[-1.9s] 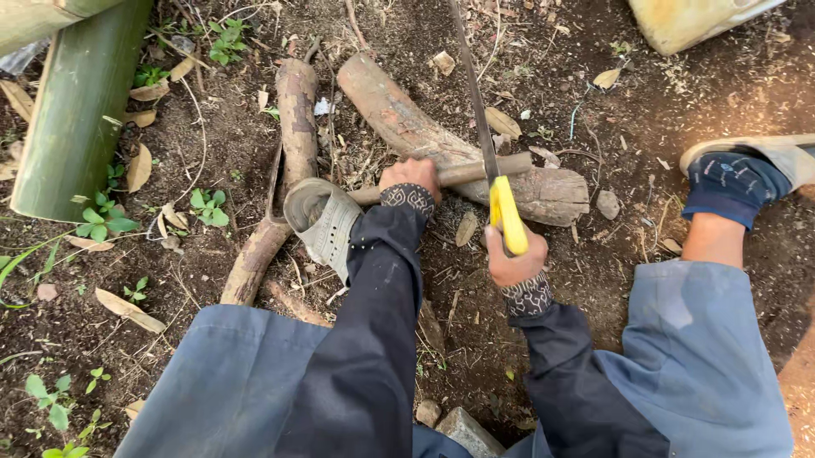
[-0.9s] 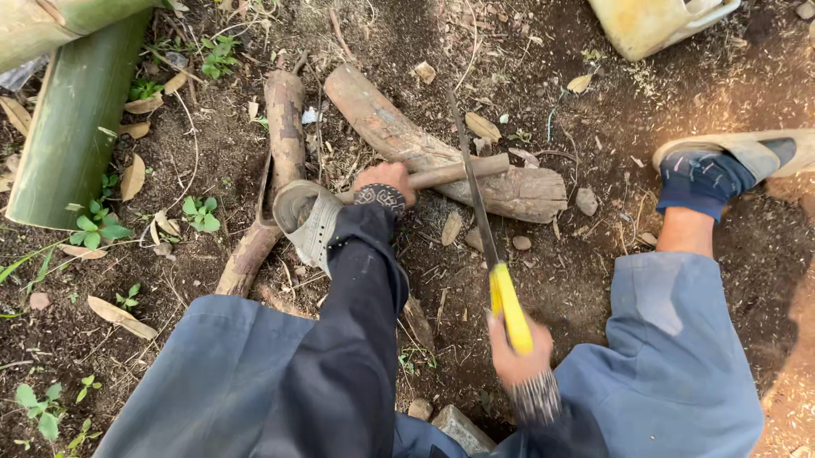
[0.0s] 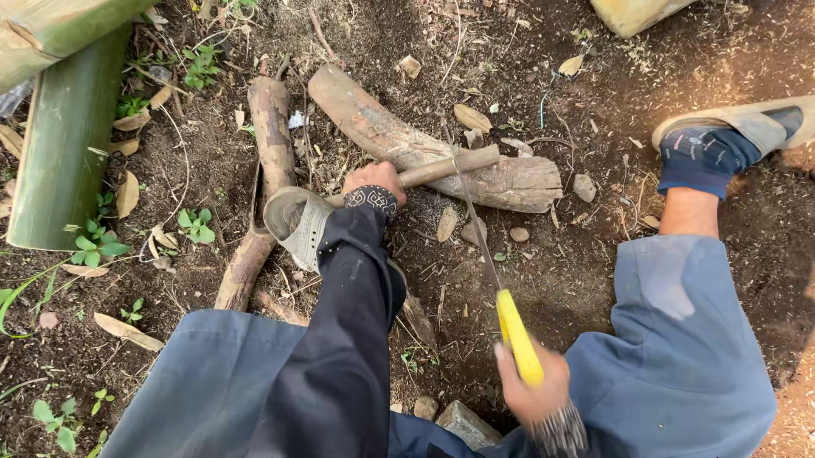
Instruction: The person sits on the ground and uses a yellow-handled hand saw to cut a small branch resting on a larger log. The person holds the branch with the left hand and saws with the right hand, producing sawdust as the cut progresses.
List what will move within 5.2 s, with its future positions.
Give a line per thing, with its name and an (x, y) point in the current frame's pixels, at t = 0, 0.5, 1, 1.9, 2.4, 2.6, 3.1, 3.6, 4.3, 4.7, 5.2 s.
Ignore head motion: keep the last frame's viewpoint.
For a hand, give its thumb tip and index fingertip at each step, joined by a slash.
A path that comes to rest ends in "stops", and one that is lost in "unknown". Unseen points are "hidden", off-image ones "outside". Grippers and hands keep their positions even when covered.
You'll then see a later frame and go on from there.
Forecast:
yellow-handled hand saw: (490, 265) (483, 251) (453, 153) (475, 232) (456, 168) (485, 268) (454, 172) (460, 167) (471, 186) (498, 254) (483, 254)
right hand: (495, 345)/(504, 339) (488, 336)/(496, 328) (464, 233)/(473, 233) (479, 309)/(485, 307) (457, 239)/(463, 238) (486, 348)/(493, 339) (454, 236)/(464, 237) (467, 240)/(473, 250) (479, 268)/(487, 264) (512, 343)/(518, 339) (489, 342)/(496, 338)

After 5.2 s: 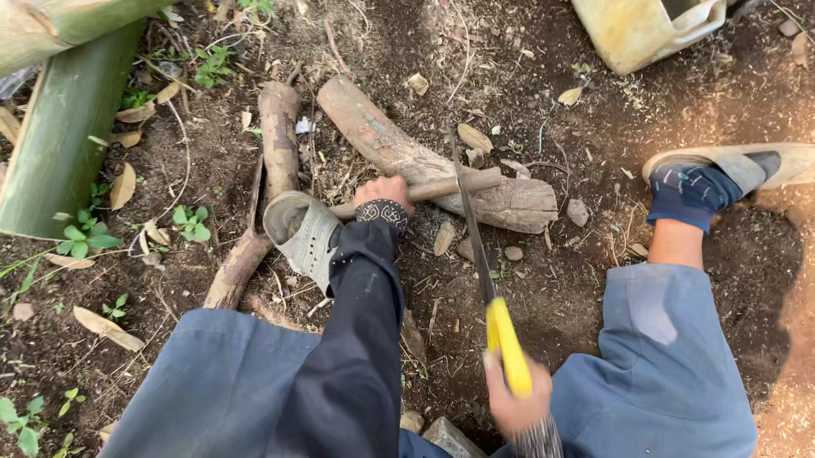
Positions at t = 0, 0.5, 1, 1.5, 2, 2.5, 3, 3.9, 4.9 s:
yellow-handled hand saw: (484, 270) (460, 174) (470, 187) (497, 288) (486, 245) (468, 184) (478, 217) (462, 167) (498, 297)
right hand: (488, 358)/(493, 354) (472, 253)/(480, 254) (484, 265)/(491, 270) (507, 377)/(513, 375) (491, 332)/(498, 328) (474, 263)/(481, 259) (486, 295)/(487, 296) (467, 241)/(474, 245) (503, 386)/(506, 378)

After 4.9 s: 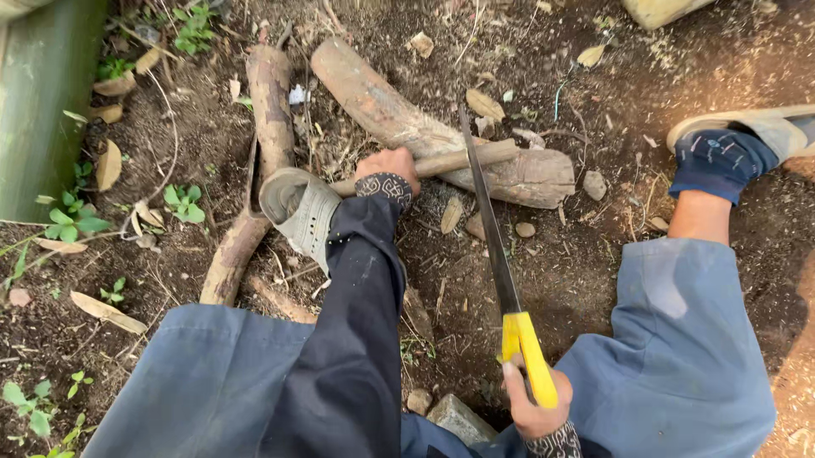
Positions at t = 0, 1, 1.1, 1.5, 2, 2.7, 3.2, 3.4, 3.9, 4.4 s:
yellow-handled hand saw: (503, 274) (474, 146) (469, 118) (508, 269) (484, 199) (487, 217) (479, 169) (487, 185) (475, 165) (450, 145)
small straight branch: (424, 167) (425, 168) (426, 170) (427, 166) (426, 168) (422, 166) (425, 164) (429, 163) (420, 163) (395, 147)
left hand: (412, 183)/(401, 172) (413, 184)/(404, 173) (414, 185)/(403, 173) (416, 182)/(408, 172) (414, 184)/(403, 172) (413, 181)/(403, 171) (411, 180)/(401, 172) (416, 185)/(403, 171) (408, 181)/(400, 168) (385, 170)/(374, 163)
right hand: (507, 363)/(510, 355) (480, 229)/(487, 231) (472, 194)/(478, 198) (515, 354)/(518, 346) (487, 284)/(490, 291) (487, 296)/(491, 293) (484, 237)/(488, 233) (485, 271)/(488, 274) (483, 245)/(489, 243) (469, 220)/(472, 206)

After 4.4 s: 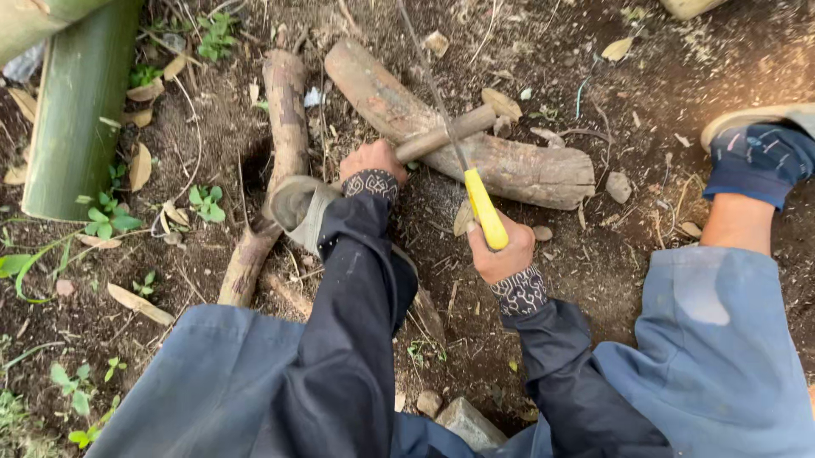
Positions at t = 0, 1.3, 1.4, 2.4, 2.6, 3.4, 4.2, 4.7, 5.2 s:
yellow-handled hand saw: (458, 149) (449, 112) (450, 110) (513, 272) (480, 180) (461, 126) (456, 128) (510, 258) (498, 226)
right hand: (476, 225)/(480, 211) (470, 190)/(477, 196) (469, 195)/(479, 196) (532, 364)/(537, 353) (505, 259)/(510, 266) (487, 202)/(492, 209) (479, 200)/(483, 198) (525, 331)/(530, 326) (511, 307)/(515, 308)

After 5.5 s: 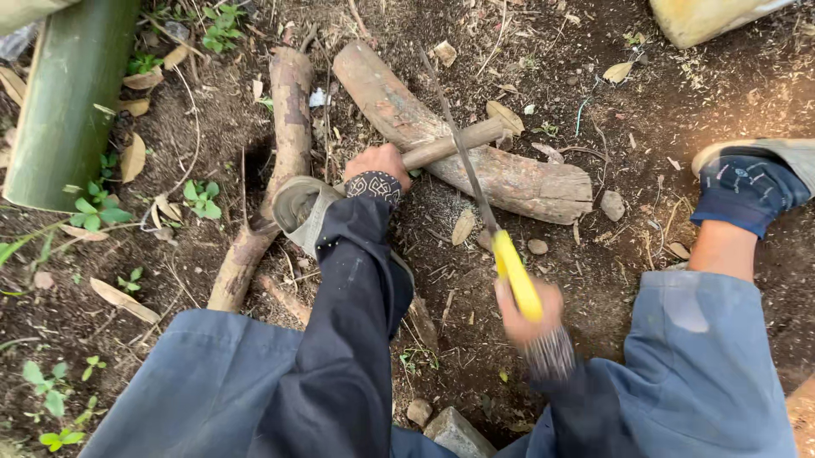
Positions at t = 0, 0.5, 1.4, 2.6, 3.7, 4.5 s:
yellow-handled hand saw: (485, 210) (494, 276) (490, 270) (474, 184) (485, 184) (464, 138)
small straight branch: (413, 158) (398, 168) (397, 171) (403, 147) (411, 156) (417, 158)
left hand: (401, 180)/(392, 171) (396, 180)/(388, 169) (393, 189)/(380, 184) (397, 167)/(388, 157) (405, 175)/(395, 161) (408, 177)/(398, 165)
right hand: (500, 282)/(503, 284) (500, 337)/(502, 324) (494, 326)/(495, 318) (483, 263)/(486, 259) (507, 259)/(512, 260) (486, 208)/(496, 207)

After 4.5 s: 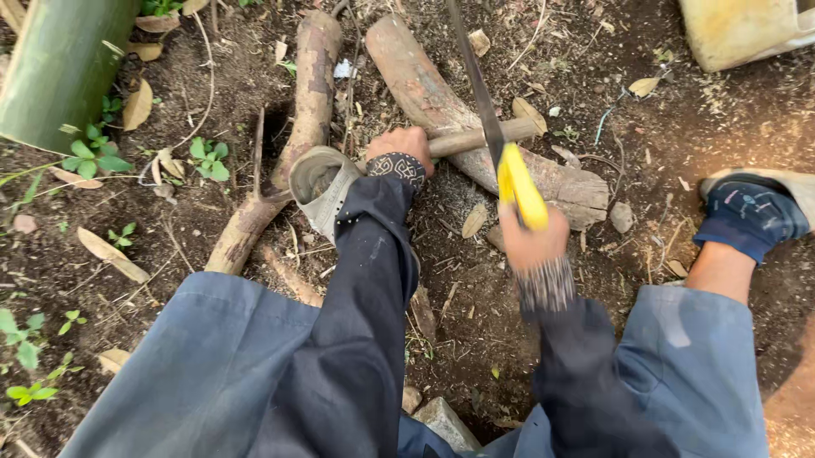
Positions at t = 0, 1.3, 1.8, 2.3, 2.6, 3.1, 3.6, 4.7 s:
yellow-handled hand saw: (493, 132) (516, 249) (506, 207) (488, 103) (507, 220) (497, 135) (522, 253) (500, 163)
right hand: (505, 206)/(515, 207) (516, 326)/(518, 321) (503, 284)/(507, 285) (494, 172)/(505, 181) (508, 301)/(511, 300) (506, 208)/(511, 207) (530, 335)/(533, 336) (501, 246)/(506, 251)

